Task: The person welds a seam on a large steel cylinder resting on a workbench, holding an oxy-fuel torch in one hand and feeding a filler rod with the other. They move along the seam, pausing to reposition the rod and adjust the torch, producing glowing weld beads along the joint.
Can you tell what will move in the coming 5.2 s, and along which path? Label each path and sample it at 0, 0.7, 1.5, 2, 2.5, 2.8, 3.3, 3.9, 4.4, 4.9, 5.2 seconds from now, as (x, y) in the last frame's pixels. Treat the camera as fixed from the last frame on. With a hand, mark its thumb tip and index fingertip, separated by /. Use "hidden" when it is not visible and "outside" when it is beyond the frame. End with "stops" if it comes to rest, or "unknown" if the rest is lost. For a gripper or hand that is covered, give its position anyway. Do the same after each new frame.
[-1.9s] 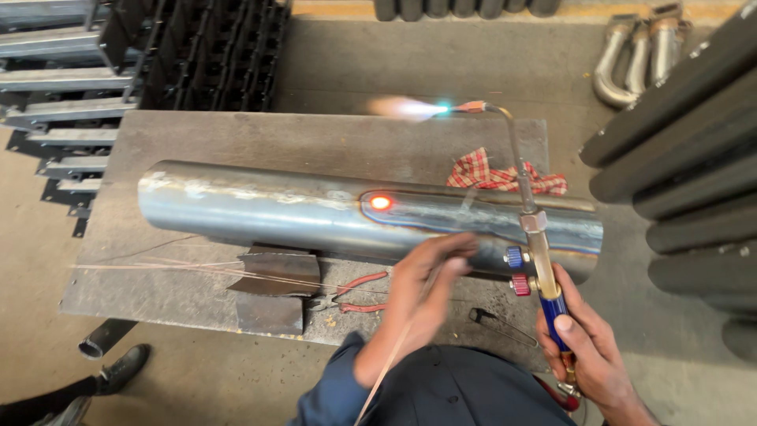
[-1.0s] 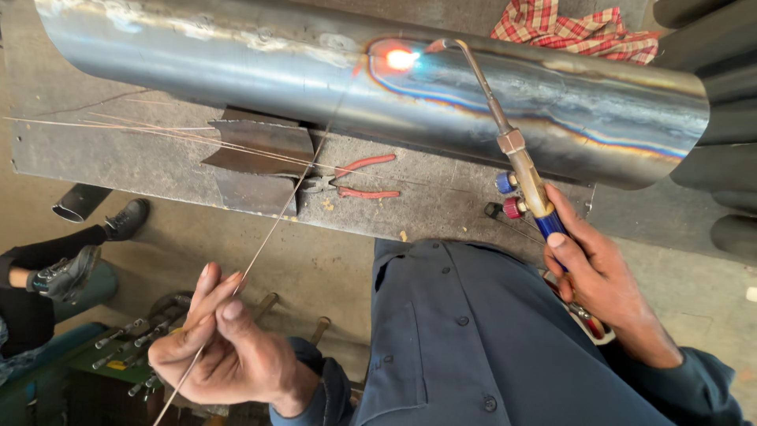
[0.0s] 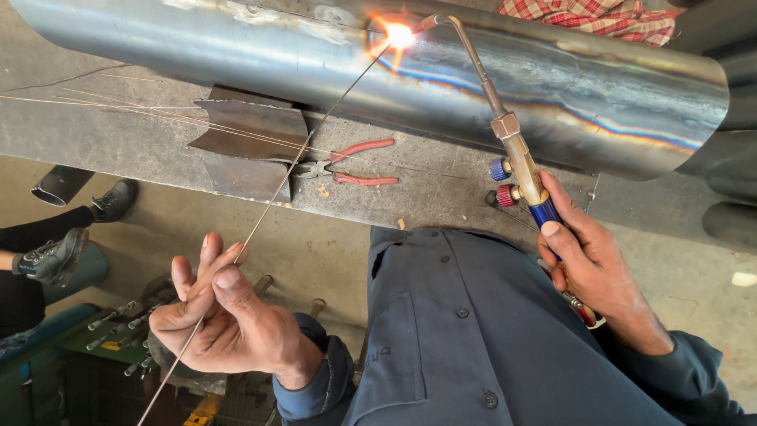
oxy-fuel torch with blue handle: (507, 130) (506, 130) (501, 129) (500, 127) (499, 129) (500, 128) (555, 103) (572, 85) (525, 120) (497, 127) (494, 126)
thin copper filler rod: (264, 215) (261, 217) (256, 216) (255, 213) (251, 213) (249, 214) (245, 264) (247, 277) (245, 255) (254, 225) (253, 226)
left hand: (220, 271)/(205, 298) (220, 266)/(207, 294) (220, 259)/(212, 283) (215, 254)/(210, 283) (215, 252)/(208, 278) (218, 249)/(221, 265) (261, 223)/(252, 249) (276, 226)/(266, 237) (235, 269)/(220, 287) (219, 273)/(211, 301) (214, 275)/(205, 303)
right hand: (548, 227)/(544, 175) (546, 227)/(543, 175) (544, 226)/(539, 174) (543, 224)/(538, 172) (542, 224)/(537, 172) (543, 226)/(539, 174) (577, 207)/(580, 162) (587, 189)/(587, 142) (559, 215)/(558, 167) (538, 220)/(536, 169) (535, 220)/(532, 169)

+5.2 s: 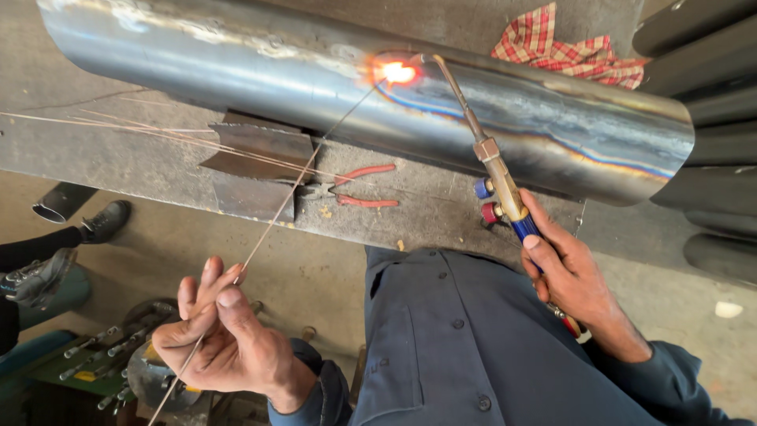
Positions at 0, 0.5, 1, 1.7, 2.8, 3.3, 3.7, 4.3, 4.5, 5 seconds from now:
oxy-fuel torch with blue handle: (488, 154) (495, 155) (492, 154) (489, 152) (490, 150) (514, 139) (519, 139) (495, 156) (491, 167) (485, 169)
thin copper filler rod: (263, 240) (259, 239) (262, 241) (257, 243) (268, 230) (266, 228) (256, 239) (262, 209) (262, 206) (265, 199)
left hand: (223, 287)/(211, 316) (218, 289)/(198, 317) (225, 287)/(207, 312) (227, 279)/(212, 309) (243, 267)/(227, 292) (244, 258)/(234, 277) (245, 254)/(235, 253) (235, 242)/(248, 236) (239, 237)/(253, 231) (244, 229)/(257, 221)
right hand: (529, 241)/(525, 194) (532, 243)/(528, 195) (531, 242)/(526, 194) (528, 239)/(524, 192) (523, 234)/(520, 187) (537, 232)/(536, 188) (536, 236)/(537, 188) (495, 255)/(506, 209) (482, 263)/(497, 221) (472, 264)/(488, 223)

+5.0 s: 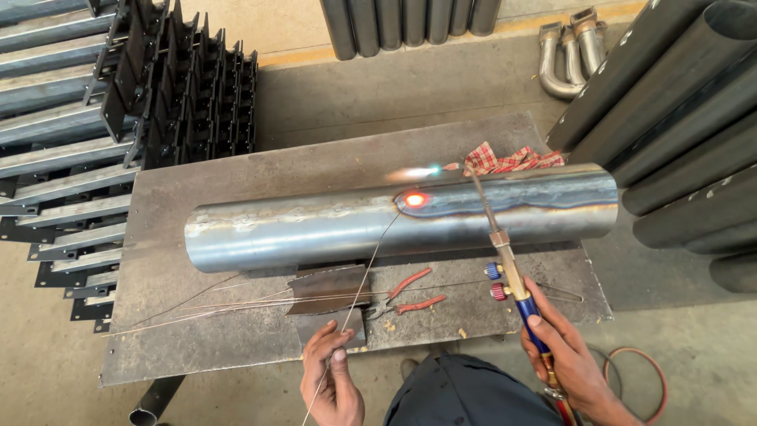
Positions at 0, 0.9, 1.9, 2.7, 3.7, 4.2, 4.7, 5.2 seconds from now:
oxy-fuel torch with blue handle: (502, 243) (519, 220) (497, 240) (498, 247) stops
thin copper filler rod: (349, 317) (354, 364) (352, 337) (349, 331) stops
left hand: (338, 348)/(346, 338) (352, 372)/(357, 359) (347, 354)/(336, 373) (334, 358)/(321, 386) (333, 354)/(323, 383) (334, 352)/(323, 383) stops
right hand: (532, 319)/(526, 284) (561, 284)/(541, 291) (556, 300)/(536, 263) stops

